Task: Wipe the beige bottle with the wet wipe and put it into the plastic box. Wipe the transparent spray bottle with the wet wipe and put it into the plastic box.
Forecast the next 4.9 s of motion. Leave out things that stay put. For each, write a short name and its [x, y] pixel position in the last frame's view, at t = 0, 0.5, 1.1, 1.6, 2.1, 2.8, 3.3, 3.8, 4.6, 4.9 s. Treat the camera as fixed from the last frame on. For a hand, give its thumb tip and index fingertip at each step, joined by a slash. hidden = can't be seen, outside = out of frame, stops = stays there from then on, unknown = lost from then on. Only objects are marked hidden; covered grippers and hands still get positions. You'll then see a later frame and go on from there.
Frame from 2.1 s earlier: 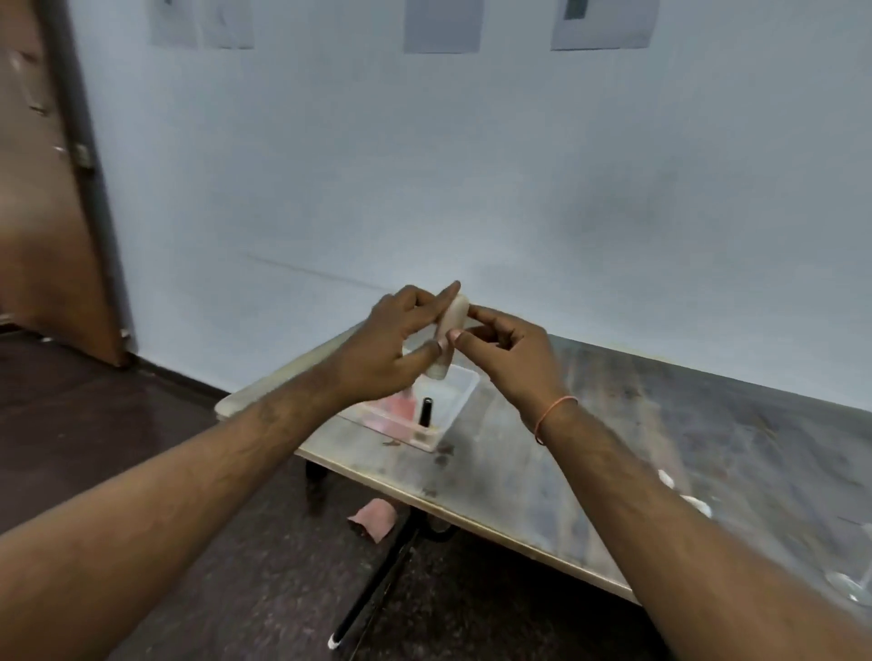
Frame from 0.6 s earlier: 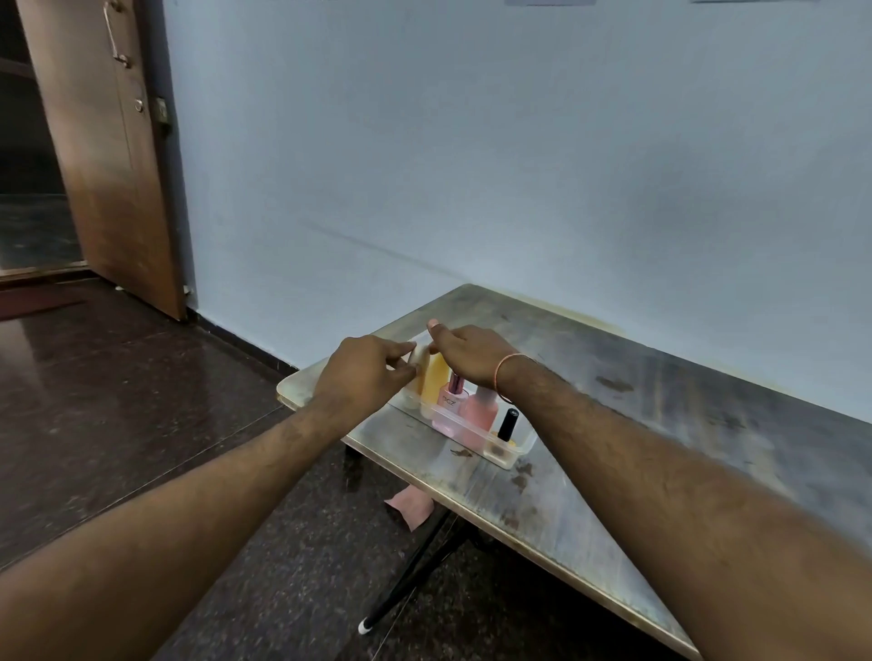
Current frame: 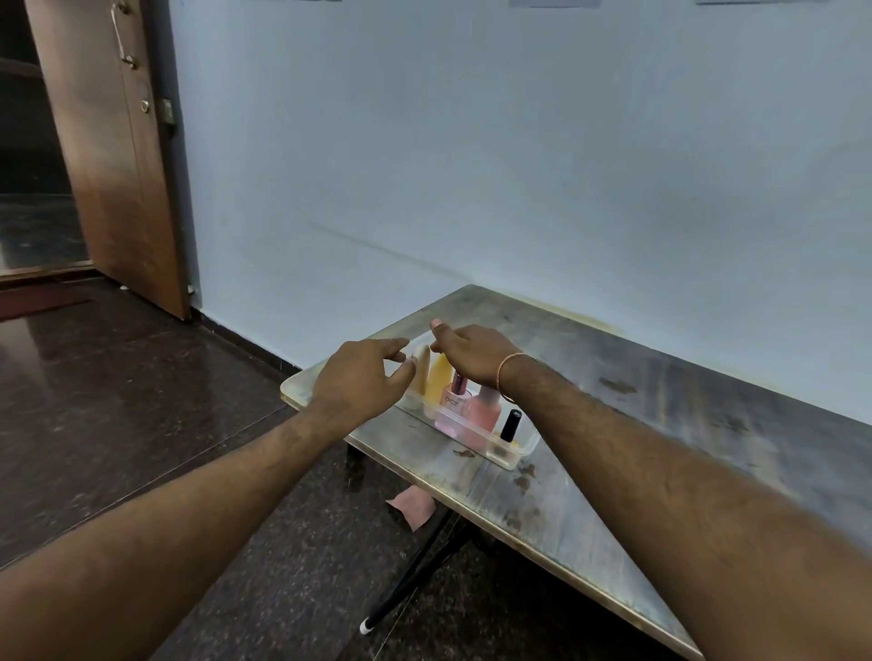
transparent spray bottle with black nozzle: outside outside outside outside outside outside outside outside [791, 539] [782, 535]
left hand: [414, 353]/[405, 330] [420, 347]/[416, 308] [615, 401]/[641, 339] [775, 568]/[784, 515] [803, 584]/[795, 567] outside outside outside [797, 547]/[800, 541] [780, 544]/[783, 525]
right hand: [438, 317]/[433, 349] [455, 311]/[450, 335] [639, 387]/[634, 352] [825, 564]/[818, 531] [830, 595]/[827, 594] outside unknown

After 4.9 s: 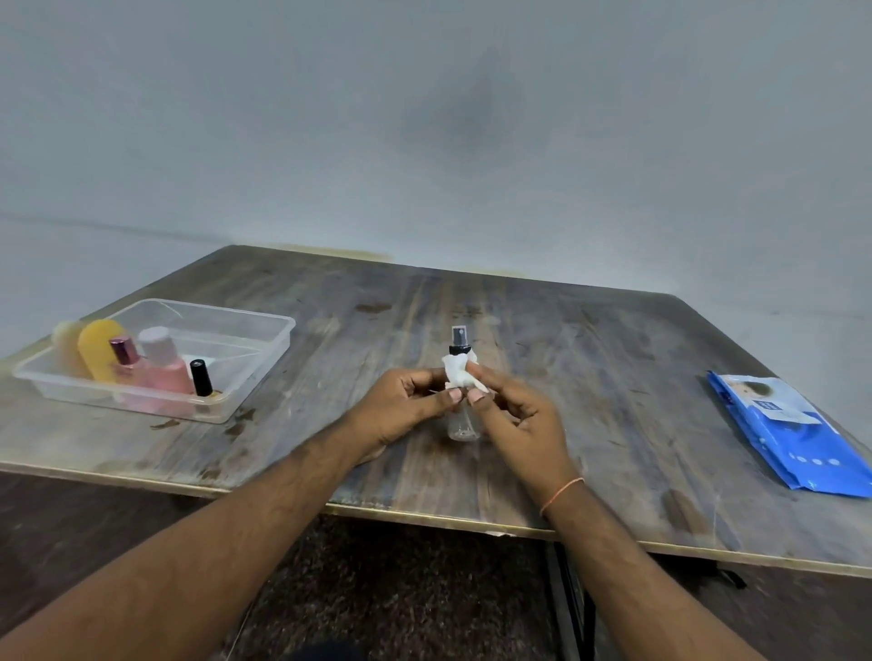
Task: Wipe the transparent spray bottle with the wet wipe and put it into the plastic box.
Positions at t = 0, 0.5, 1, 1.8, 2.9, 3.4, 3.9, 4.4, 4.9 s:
white wet wipe: [462, 373] [453, 395] [479, 377] [470, 389] [469, 389] [462, 395] [480, 391] [470, 401] [477, 393]
transparent spray bottle with black nozzle: [462, 387] [445, 362] [468, 383] [464, 375] [466, 379] [456, 359] [466, 370] [461, 365] [473, 368]
left hand: [455, 395]/[462, 379] [438, 368]/[449, 369] [456, 385]/[474, 376] [443, 369]/[457, 369] [440, 378]/[460, 373] [448, 378]/[445, 360] [449, 387]/[459, 365] [447, 379]/[455, 359] [456, 389]/[461, 349]
right hand: [479, 393]/[474, 365] [463, 410]/[462, 395] [485, 387]/[487, 368] [472, 399]/[475, 381] [473, 397]/[477, 385] [464, 406]/[466, 391] [479, 391]/[484, 377] [469, 401]/[475, 391] [477, 394]/[485, 385]

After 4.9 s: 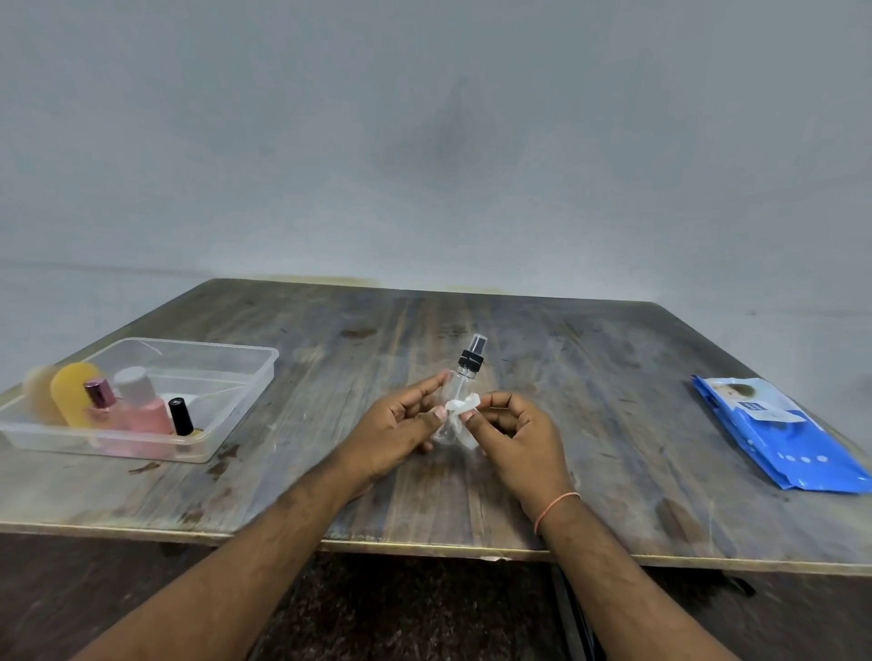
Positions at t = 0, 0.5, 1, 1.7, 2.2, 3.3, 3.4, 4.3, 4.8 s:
white wet wipe: [463, 413] [469, 407] [473, 401] [490, 391] stops
transparent spray bottle with black nozzle: [459, 388] [462, 396] [451, 390] [469, 403] [468, 407] stops
left hand: [443, 410]/[445, 370] [458, 443]/[453, 377] [454, 415]/[455, 393] [458, 437]/[460, 396] [466, 426]/[474, 413] [468, 444]/[468, 422] [472, 454]/[460, 422] [477, 451]/[462, 430] [473, 460]/[447, 423]
right hand: [464, 414]/[471, 405] [469, 413]/[483, 381] [475, 414]/[481, 385] [491, 400]/[494, 381] [488, 402]/[490, 381] [486, 404]/[490, 377] [483, 407]/[485, 380] [487, 405]/[490, 378] [486, 406]/[491, 376]

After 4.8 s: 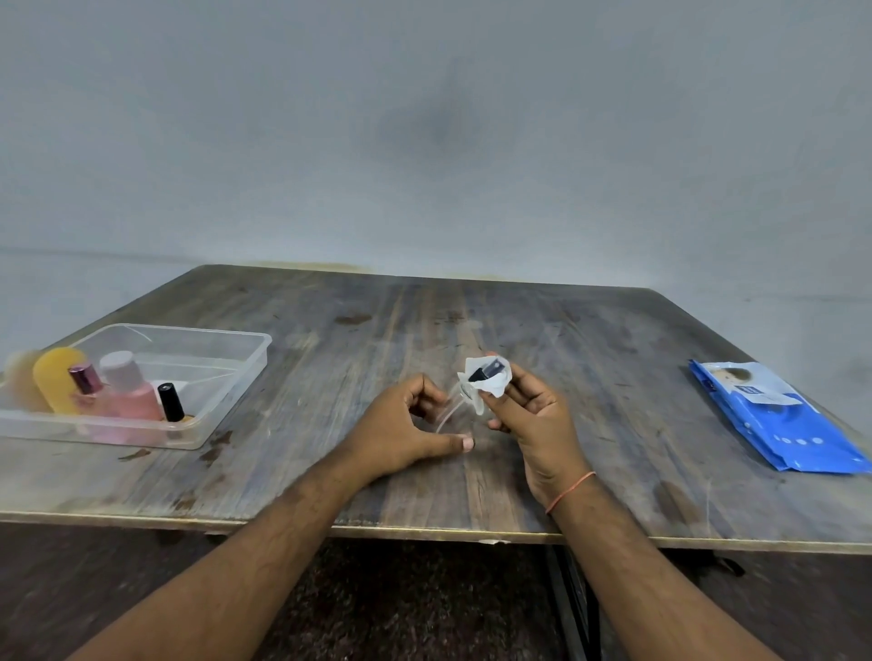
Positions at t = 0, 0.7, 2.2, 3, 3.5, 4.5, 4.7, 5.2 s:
white wet wipe: [484, 380] [494, 374] [500, 374] [503, 368] [473, 385] [456, 384] [454, 386] [461, 377]
transparent spray bottle with black nozzle: [463, 397] [460, 396] [459, 396] [465, 395] [453, 372] [437, 363] [428, 358] [447, 366]
left hand: [471, 444]/[444, 408] [467, 433]/[450, 402] [462, 416]/[458, 397] [461, 419]/[462, 397] [444, 395]/[456, 387] [445, 389]/[465, 405] [437, 379]/[451, 401] [446, 382]/[465, 419]
right hand: [484, 390]/[489, 359] [495, 383]/[498, 359] [500, 380]/[501, 358] [505, 375]/[502, 362] [473, 398]/[472, 373] [457, 401]/[458, 353] [461, 401]/[454, 359] [461, 395]/[459, 357]

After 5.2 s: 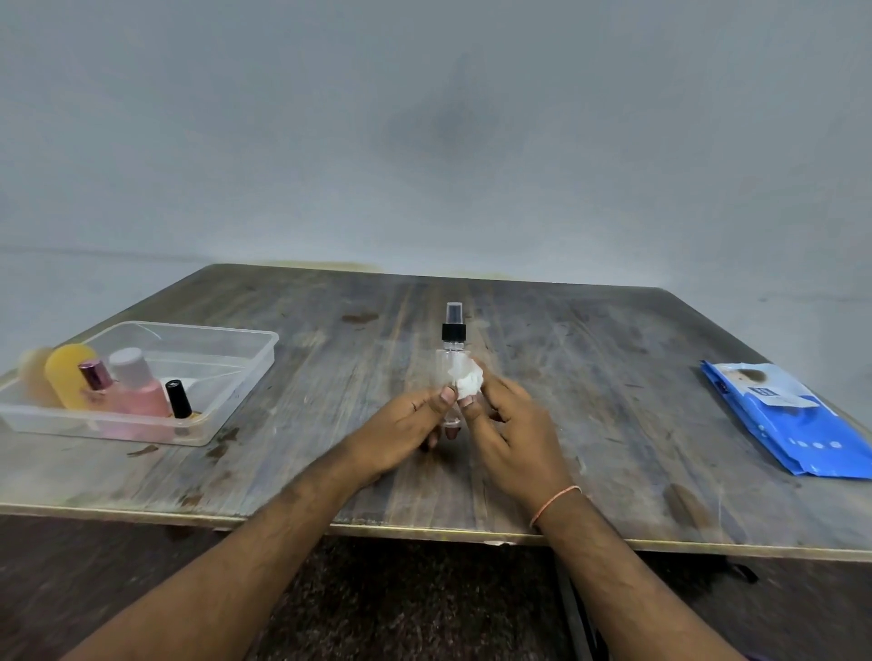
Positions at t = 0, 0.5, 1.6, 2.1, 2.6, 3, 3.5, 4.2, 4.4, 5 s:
white wet wipe: [467, 376] [470, 386] [478, 381] [464, 399] [490, 380] [471, 386] [473, 423] [471, 421] [475, 422] [456, 420]
transparent spray bottle with black nozzle: [452, 365] [471, 381] [478, 374] [466, 389] [491, 377] [475, 371] [432, 327] [445, 340] stops
left hand: [452, 381]/[470, 419] [482, 428]/[476, 434] [470, 434]/[477, 406] [465, 438]/[466, 405] [449, 399]/[467, 406] [459, 437]/[441, 394] [431, 379]/[424, 362] [434, 393]/[431, 374] stops
right hand: [467, 394]/[465, 356] [474, 390]/[465, 369] [472, 399]/[472, 368] [453, 419]/[464, 376] [481, 392]/[486, 360] [461, 411]/[464, 378] [456, 428]/[457, 369] [457, 423]/[465, 369] [467, 421]/[464, 373] [469, 426]/[463, 385]

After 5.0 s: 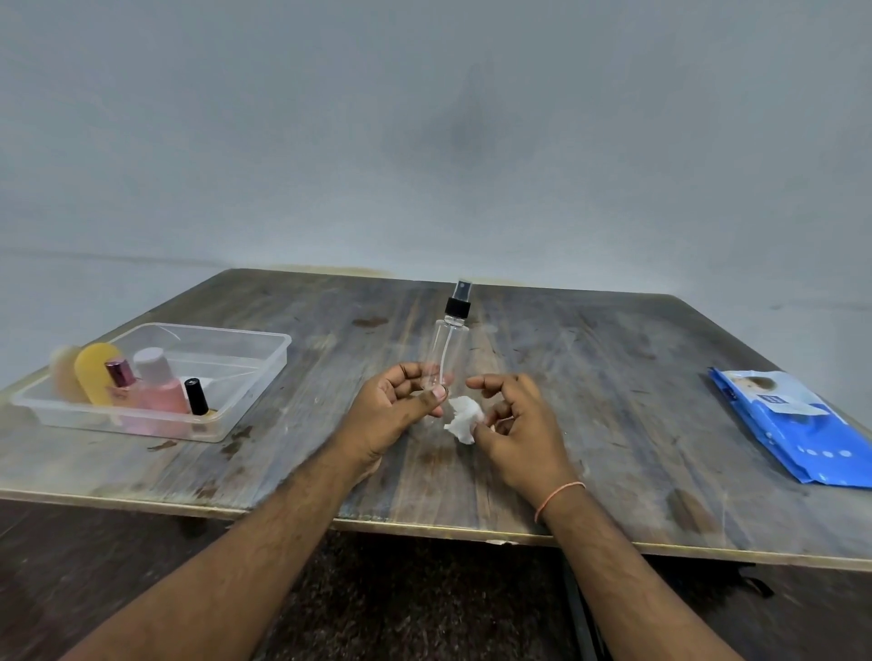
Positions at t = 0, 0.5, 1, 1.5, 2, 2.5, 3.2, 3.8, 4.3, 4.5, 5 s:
transparent spray bottle with black nozzle: [448, 342] [458, 344] [416, 308] [191, 263] outside [10, 306] [25, 368] stops
left hand: [440, 393]/[438, 373] [447, 393]/[443, 374] [393, 353]/[394, 320] [202, 251]/[211, 226] [14, 253]/[17, 235] [19, 297]/[17, 279] [41, 354]/[40, 335] outside [117, 302]/[127, 246] [222, 310]/[231, 256] [436, 411]/[440, 353]
right hand: [474, 428]/[468, 387] [487, 385]/[487, 360] [419, 313]/[426, 276] [210, 271]/[194, 225] [19, 261]/[9, 230] [8, 289]/[18, 285] [23, 314]/[51, 344] [24, 325]/[56, 301] [120, 296]/[148, 252] [219, 305]/[242, 256] [459, 398]/[457, 363]

